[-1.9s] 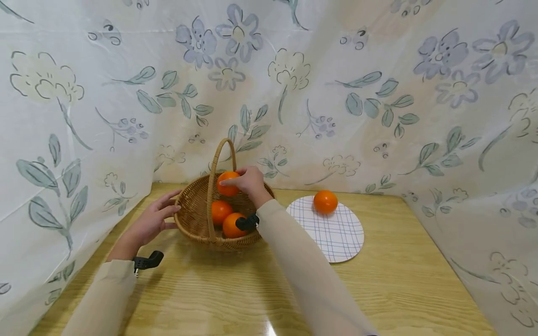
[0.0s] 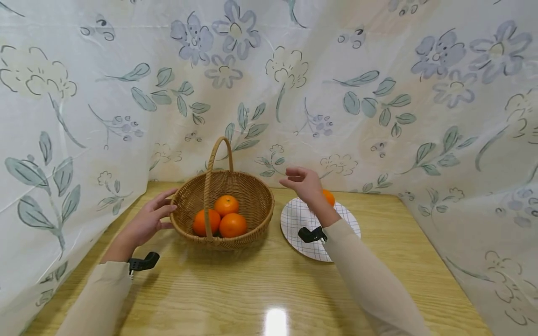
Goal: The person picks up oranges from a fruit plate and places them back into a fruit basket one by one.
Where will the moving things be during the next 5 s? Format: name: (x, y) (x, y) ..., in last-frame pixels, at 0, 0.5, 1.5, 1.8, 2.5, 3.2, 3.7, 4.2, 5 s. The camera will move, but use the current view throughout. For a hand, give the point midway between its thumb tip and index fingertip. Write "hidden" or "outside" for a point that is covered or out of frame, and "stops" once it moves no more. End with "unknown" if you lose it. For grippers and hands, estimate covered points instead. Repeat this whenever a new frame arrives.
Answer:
orange: (325, 199) (325, 199) (322, 202) (323, 202) (323, 206) (321, 210) (317, 210) (311, 208) (289, 199)
right hand: (284, 175) (314, 183) (324, 194) (323, 194) (322, 199) (321, 203) (318, 204) (312, 202) (290, 194)

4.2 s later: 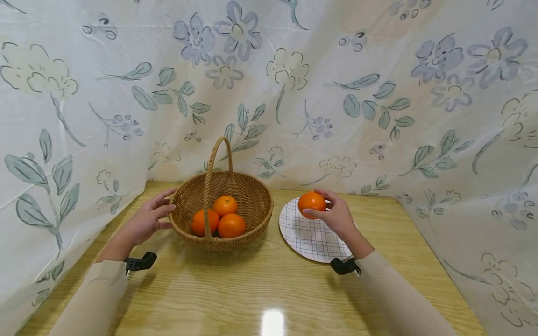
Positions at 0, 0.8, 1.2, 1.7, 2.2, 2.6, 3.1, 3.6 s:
orange: (312, 205) (291, 196) (276, 193) (260, 182) (248, 175) (241, 176) (236, 180) (233, 183)
right hand: (311, 200) (291, 191) (275, 187) (258, 175) (247, 168) (241, 170) (237, 174) (234, 178)

